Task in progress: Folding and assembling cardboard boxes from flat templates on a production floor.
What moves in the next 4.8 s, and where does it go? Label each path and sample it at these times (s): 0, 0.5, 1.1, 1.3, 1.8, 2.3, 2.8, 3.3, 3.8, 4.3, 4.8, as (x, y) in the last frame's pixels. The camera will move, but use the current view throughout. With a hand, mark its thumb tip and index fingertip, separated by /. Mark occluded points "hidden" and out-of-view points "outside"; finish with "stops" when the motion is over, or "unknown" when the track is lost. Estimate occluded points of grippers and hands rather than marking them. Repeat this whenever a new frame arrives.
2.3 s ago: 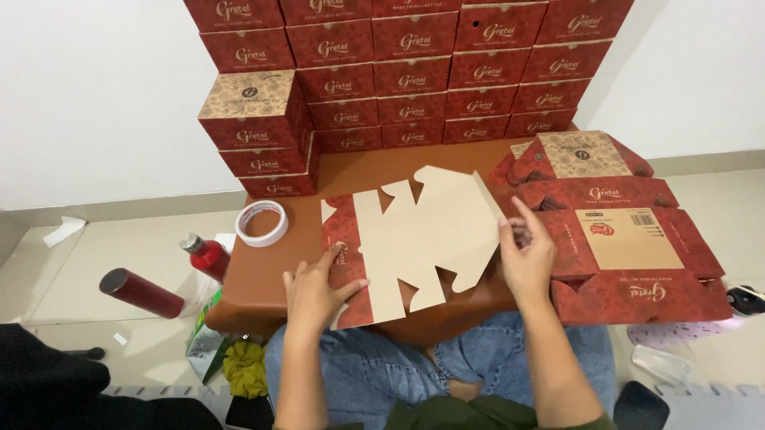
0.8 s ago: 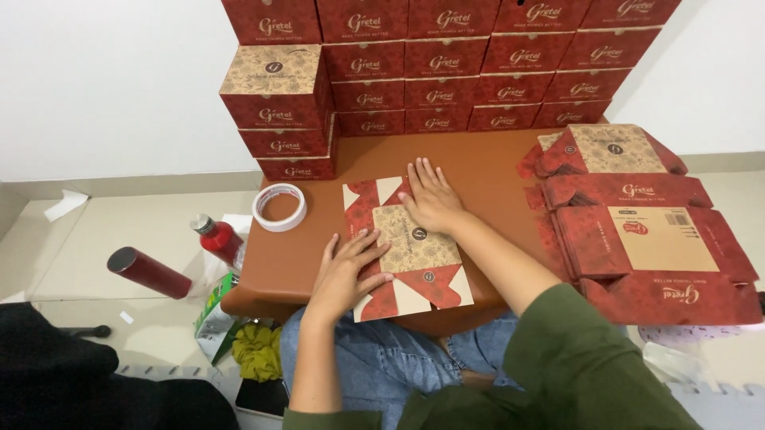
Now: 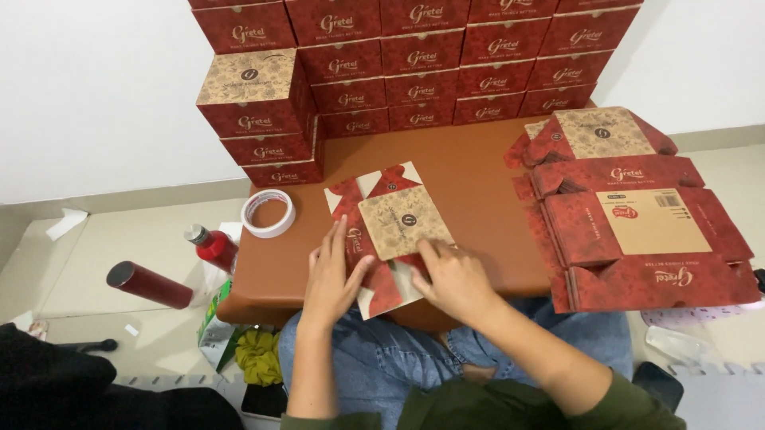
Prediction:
red and tan cardboard box template: (391, 236) (421, 193) (422, 193) (427, 203) (430, 204) (425, 206) (417, 208) (412, 210) (412, 209) (404, 210) (410, 229)
left hand: (373, 260)/(345, 219) (444, 280)/(441, 253) (409, 246)/(405, 231) (414, 273)/(418, 272) (453, 298)/(428, 278) (454, 267)/(430, 229) (458, 268)/(433, 214) (457, 270)/(440, 233) (457, 270)/(440, 234) (452, 269)/(449, 248) (458, 298)/(456, 282)
right hand: (413, 269)/(422, 241) (466, 149)/(493, 107) (486, 232)/(466, 222) (490, 250)/(484, 258) (485, 302)/(476, 293) (470, 274)/(489, 258) (474, 278)/(462, 252) (458, 209)/(443, 200) (451, 212)/(444, 195) (440, 180)/(431, 169) (442, 199)/(439, 187)

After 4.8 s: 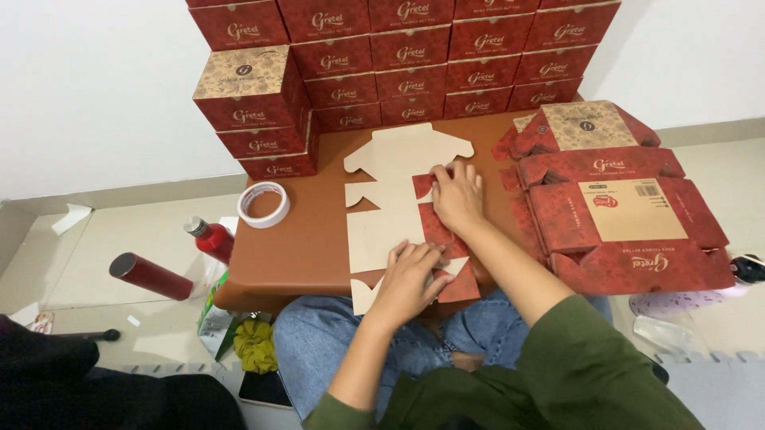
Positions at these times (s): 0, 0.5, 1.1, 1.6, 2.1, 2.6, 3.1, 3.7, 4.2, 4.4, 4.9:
red and tan cardboard box template: (403, 215) (400, 221) (400, 221) (402, 219) (402, 219) (406, 202) (406, 201) (409, 200) (419, 201) stops
left hand: (448, 280)/(446, 264) (448, 289)/(443, 272) (448, 286)/(441, 272) (448, 284)/(437, 270) (437, 322)/(433, 276) (385, 284)/(391, 254) (428, 301)/(410, 264) (411, 279)/(375, 267) (405, 280)/(403, 245) (405, 279)/(406, 248) (396, 219)/(391, 199)
right hand: (435, 186)/(432, 176) (438, 189)/(426, 167) (416, 151)/(418, 131) (424, 217)/(435, 187) (451, 329)/(456, 270) (460, 285)/(457, 250) (460, 285)/(456, 249) (424, 268)/(425, 231) (424, 268)/(420, 226) (425, 267)/(419, 225) (424, 268)/(417, 238)

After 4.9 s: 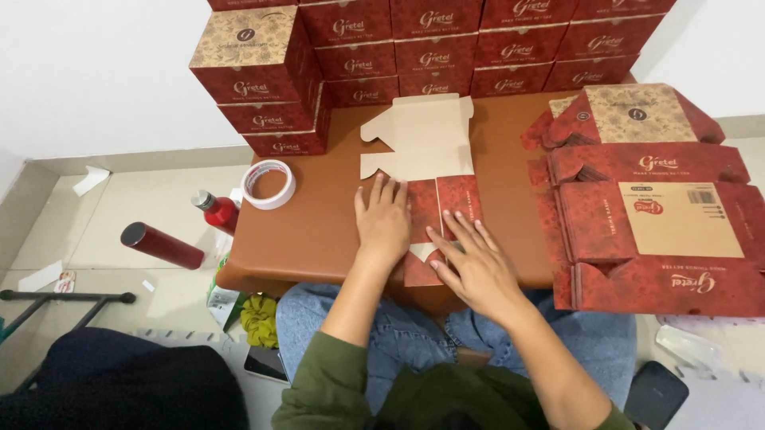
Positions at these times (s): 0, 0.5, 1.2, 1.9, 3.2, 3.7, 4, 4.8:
red and tan cardboard box template: (433, 191) (435, 193) (437, 191) (438, 198) (433, 222) (426, 219) (423, 217) (403, 200)
left hand: (408, 208)/(404, 186) (419, 207)/(397, 167) (414, 174)/(414, 169) (408, 137)/(412, 122) (460, 255)/(460, 246) (461, 257)/(459, 257) (481, 264)/(483, 258) (422, 306)/(417, 284)
right hand: (433, 265)/(428, 232) (432, 266)/(430, 236) (433, 266)/(429, 233) (432, 297)/(432, 253) (533, 267)/(526, 263) (503, 265)/(490, 264) (533, 249)/(507, 238) (453, 316)/(447, 299)

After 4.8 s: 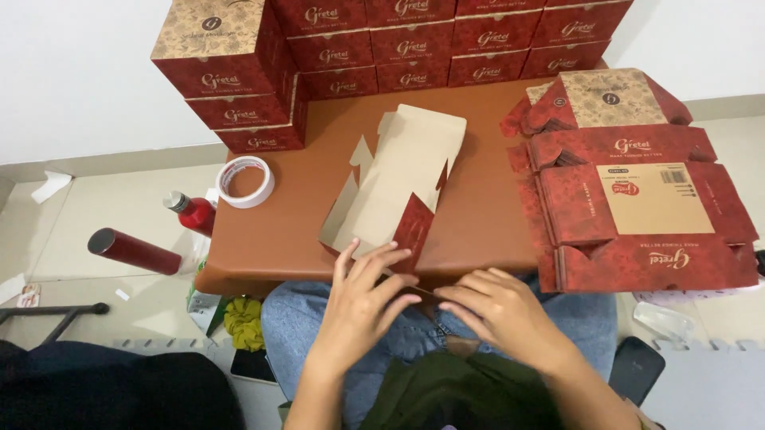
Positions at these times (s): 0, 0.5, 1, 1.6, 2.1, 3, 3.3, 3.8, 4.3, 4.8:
red and tan cardboard box template: (394, 191) (386, 198) (385, 198) (395, 193) (399, 194) (399, 192) (401, 192) (399, 193) (390, 193) (408, 207)
left hand: (419, 298)/(413, 275) (368, 283)/(363, 277) (361, 276)/(354, 269) (373, 261)/(366, 252) (375, 258)/(376, 255) (381, 260)/(381, 259) (381, 258)/(383, 256) (387, 259)/(389, 258) (376, 268)/(351, 231) (380, 273)/(384, 247)
right hand: (449, 306)/(442, 289) (398, 238)/(402, 237) (402, 239)/(404, 240) (456, 225)/(449, 196) (437, 219)/(435, 225) (425, 225)/(415, 234) (425, 225)/(415, 234) (424, 235)/(417, 246) (440, 242)/(424, 230) (438, 279)/(420, 258)

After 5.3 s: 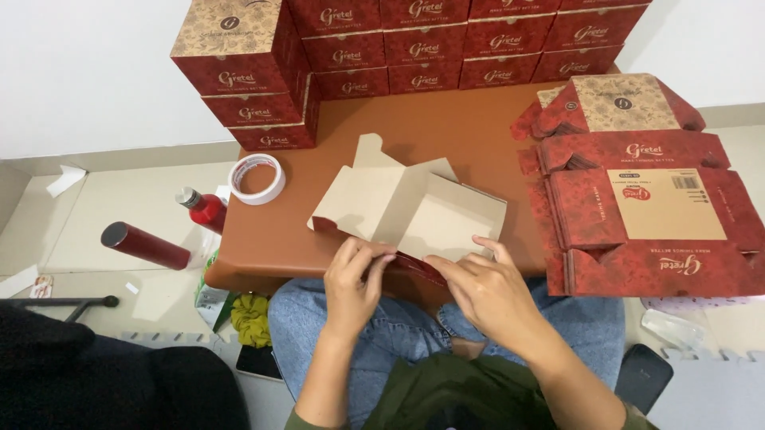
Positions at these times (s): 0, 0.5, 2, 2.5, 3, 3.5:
red and tan cardboard box template: (406, 213) (420, 201) (429, 189) (427, 187) (425, 181) (422, 199)
left hand: (392, 252)/(394, 254) (402, 250)/(412, 243) (454, 243)/(452, 242) (467, 257)/(453, 229) (427, 254)/(436, 244) (363, 189)/(352, 162)
right hand: (451, 273)/(428, 261) (421, 287)/(414, 256) (485, 217)/(473, 217) (477, 213)/(470, 206) (494, 138)/(493, 130) (495, 201)/(495, 165)

